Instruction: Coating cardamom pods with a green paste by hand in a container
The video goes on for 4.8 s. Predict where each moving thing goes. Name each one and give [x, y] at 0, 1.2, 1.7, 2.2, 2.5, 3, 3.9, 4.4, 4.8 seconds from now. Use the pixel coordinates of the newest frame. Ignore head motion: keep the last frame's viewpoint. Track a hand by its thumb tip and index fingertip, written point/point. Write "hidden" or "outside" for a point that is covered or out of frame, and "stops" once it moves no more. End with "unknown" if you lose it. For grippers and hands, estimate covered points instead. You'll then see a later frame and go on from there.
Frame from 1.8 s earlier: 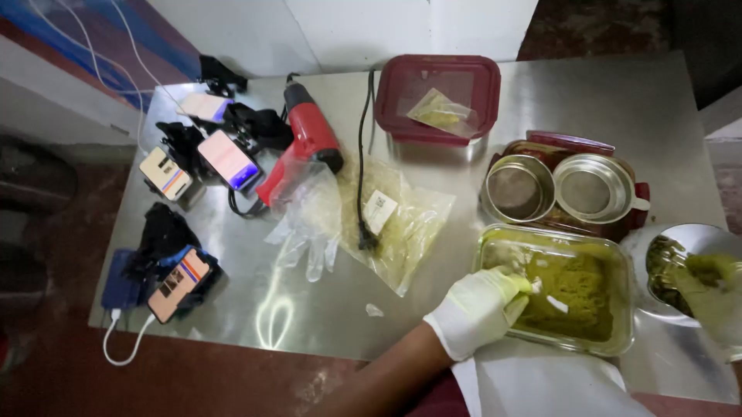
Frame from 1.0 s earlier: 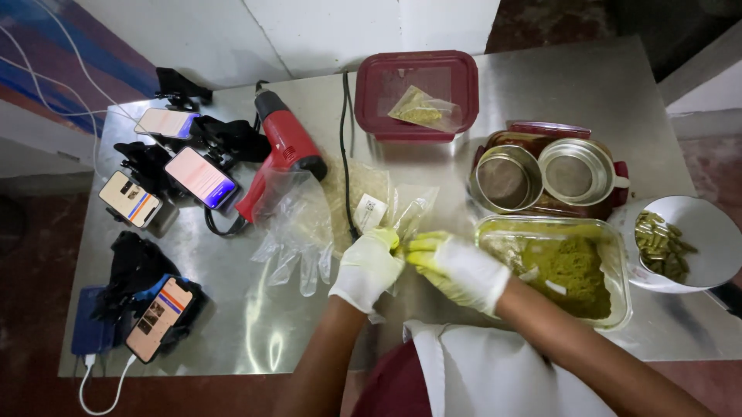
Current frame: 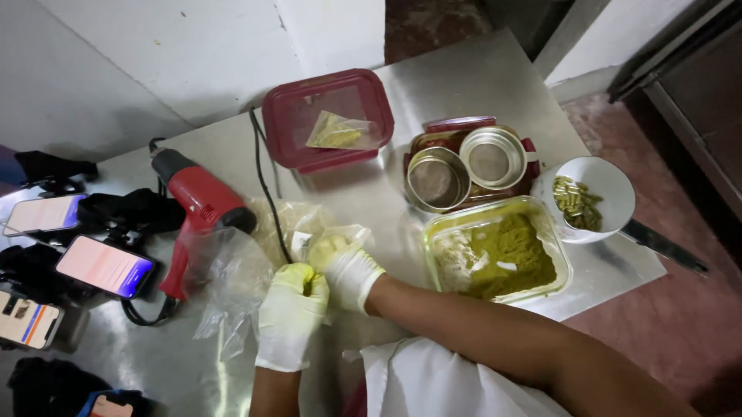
small clear plastic bag of empty capsules: [342, 246] [345, 256] [383, 253] stops
handful of clear empty capsules: hidden hidden [522, 254] [519, 253] [516, 257] [527, 261] [530, 255] [529, 248] [538, 250]
left hand: [317, 280]/[316, 281] [325, 268]/[321, 275] [480, 244]/[474, 236] [504, 257]/[503, 238] [505, 259]/[503, 228] [496, 264]/[494, 257] [483, 249]/[476, 244] [513, 256]/[507, 239] [507, 254]/[507, 249]
right hand: [321, 275]/[318, 259] [435, 223]/[454, 238] [522, 228]/[492, 229] [517, 219]/[484, 226] [515, 222]/[485, 231] [523, 223]/[488, 239] [532, 218]/[488, 229] [536, 212]/[496, 221] [542, 207]/[493, 223]

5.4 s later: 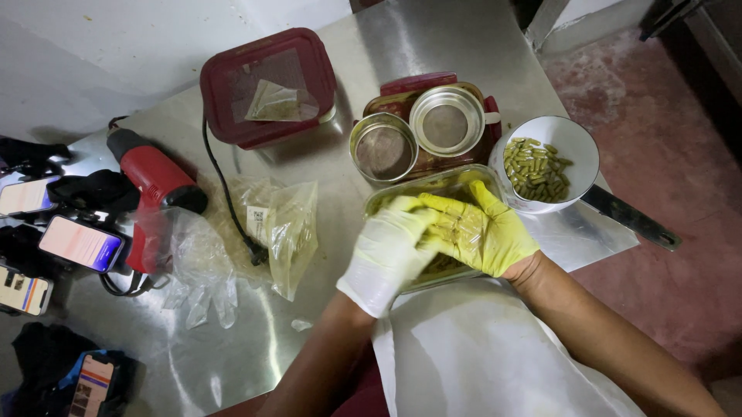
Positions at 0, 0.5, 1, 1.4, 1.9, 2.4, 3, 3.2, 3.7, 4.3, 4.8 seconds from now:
handful of clear empty capsules: [467, 231] [471, 233] [471, 233] [478, 232] [506, 225] [508, 224] [509, 224] [510, 224] [507, 224] [512, 223] [514, 225]
left hand: [435, 235]/[433, 222] [455, 243]/[453, 233] [416, 233]/[416, 227] [388, 220]/[392, 215] [399, 228]/[399, 220] [402, 225]/[400, 221] [411, 231]/[410, 236] [419, 236]/[415, 236] [431, 237]/[440, 223] [412, 237]/[411, 232] [389, 206]/[392, 207]
right hand: [480, 182]/[427, 200] [485, 179]/[422, 200] [483, 183]/[423, 203] [491, 177]/[428, 195] [534, 172]/[461, 182] [539, 173]/[466, 179] [540, 174]/[467, 179] [541, 175]/[467, 179] [539, 175]/[465, 180] [541, 174]/[469, 177] [543, 176]/[473, 178]

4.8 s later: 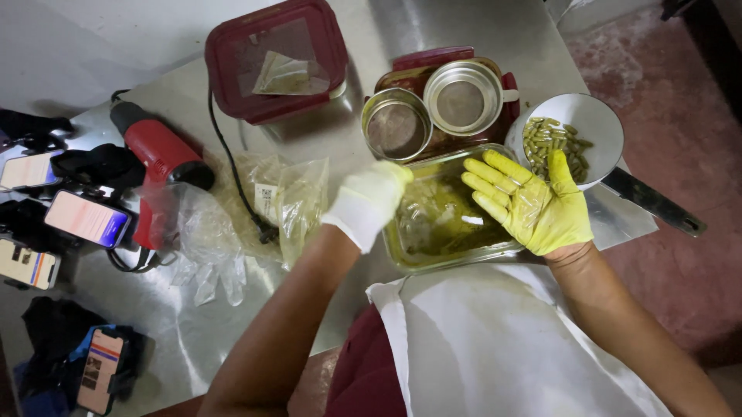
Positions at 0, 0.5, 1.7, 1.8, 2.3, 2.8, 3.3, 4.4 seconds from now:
handful of clear empty capsules: [530, 205] [529, 207] [572, 209] [571, 206] [555, 208] [501, 221] [494, 233] [484, 235]
left hand: [397, 185]/[401, 187] [410, 196]/[412, 198] [428, 227]/[435, 222] [439, 224]/[436, 220] [454, 191]/[454, 192] [472, 210]/[470, 203] [468, 231]/[458, 226] [468, 240]/[467, 219]
right hand: [564, 154]/[489, 155] [562, 154]/[486, 155] [617, 154]/[536, 143] [613, 152]/[532, 143] [590, 153]/[515, 153] [530, 165]/[456, 181] [517, 170]/[444, 191] [495, 173]/[436, 196]

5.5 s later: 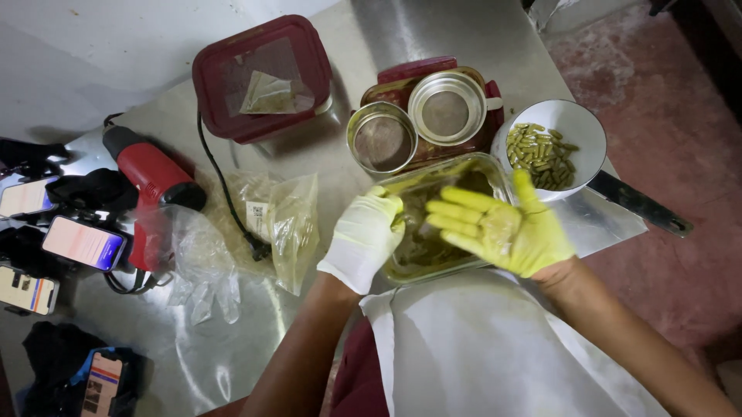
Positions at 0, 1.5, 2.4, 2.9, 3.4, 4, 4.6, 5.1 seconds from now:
handful of clear empty capsules: [501, 228] [506, 226] [507, 220] [509, 216] [509, 216] [502, 221] [488, 241] [485, 239]
left hand: [400, 219]/[399, 211] [459, 229]/[452, 227] [390, 200]/[394, 191] [394, 201]/[394, 203] [395, 209]/[400, 208] [405, 206]/[410, 200] [482, 231]/[482, 225] [475, 226]/[470, 219]
right hand: [526, 168]/[445, 192] [541, 166]/[455, 180] [541, 162]/[458, 175] [540, 159]/[460, 171] [541, 160]/[461, 170] [534, 162]/[454, 175] [486, 174]/[443, 197] [489, 171]/[443, 199]

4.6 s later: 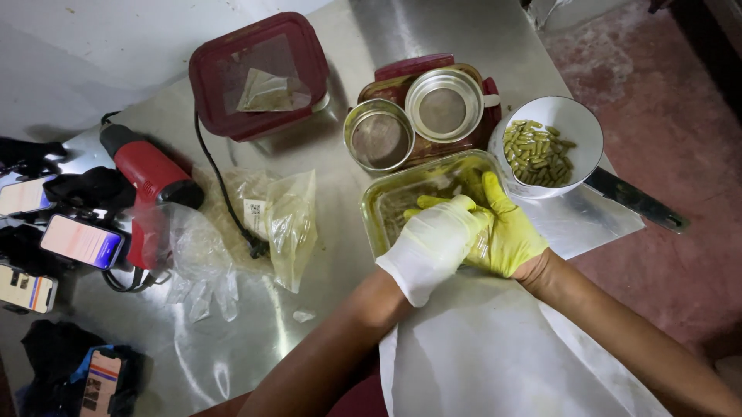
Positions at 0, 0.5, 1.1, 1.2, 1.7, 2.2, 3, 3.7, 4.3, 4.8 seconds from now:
small clear plastic bag of empty capsules: [291, 227] [291, 227] [291, 227] [291, 227] [291, 227] [291, 227] [292, 210] [289, 228] stops
handful of clear empty capsules: hidden hidden hidden hidden hidden hidden hidden hidden [464, 229] [492, 213]
left hand: [479, 230]/[479, 224] [473, 225]/[468, 218] [404, 216]/[402, 207] [406, 219]/[403, 210] [400, 243]/[396, 236] [314, 218]/[300, 209] [312, 211]/[309, 192] [398, 237]/[401, 229] [450, 226]/[464, 201] [409, 218]/[410, 204]
right hand: [483, 173]/[440, 196] [486, 170]/[440, 198] [499, 168]/[423, 195] [500, 168]/[424, 195] [478, 169]/[426, 161] [471, 187]/[427, 182] [470, 189]/[429, 187] [459, 184]/[409, 210] [465, 184]/[434, 199] [510, 161]/[451, 176]

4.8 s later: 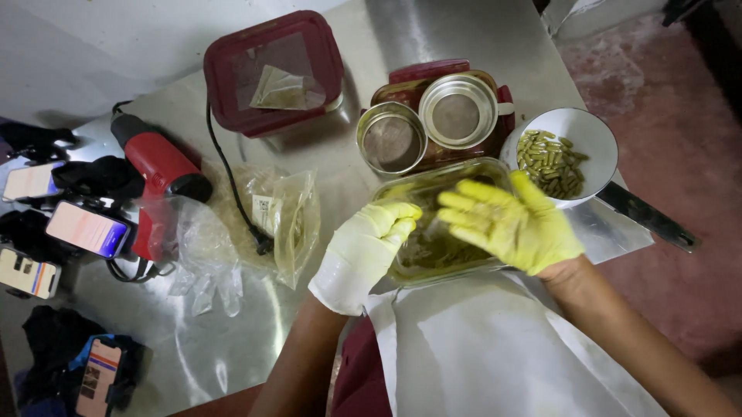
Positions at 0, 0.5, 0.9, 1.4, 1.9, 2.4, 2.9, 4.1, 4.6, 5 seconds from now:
handful of clear empty capsules: [501, 224] [551, 214] [543, 221] [528, 217] [489, 238] [487, 248] [489, 249] hidden hidden hidden
left hand: [417, 224]/[419, 210] [423, 221]/[430, 215] [471, 212]/[465, 204] [467, 206]/[463, 203] [456, 232]/[457, 221] [455, 246]/[451, 230] [470, 258]/[475, 249] [303, 222]/[299, 211] [299, 229]/[290, 219] [306, 230]/[305, 227]
right hand: [522, 173]/[462, 184] [596, 172]/[529, 165] [575, 174]/[513, 178] [574, 168]/[502, 173] [528, 185]/[457, 202] [522, 190]/[453, 209] [521, 191]/[446, 207] [551, 155]/[514, 158] [537, 186]/[500, 191] [517, 193]/[488, 201]

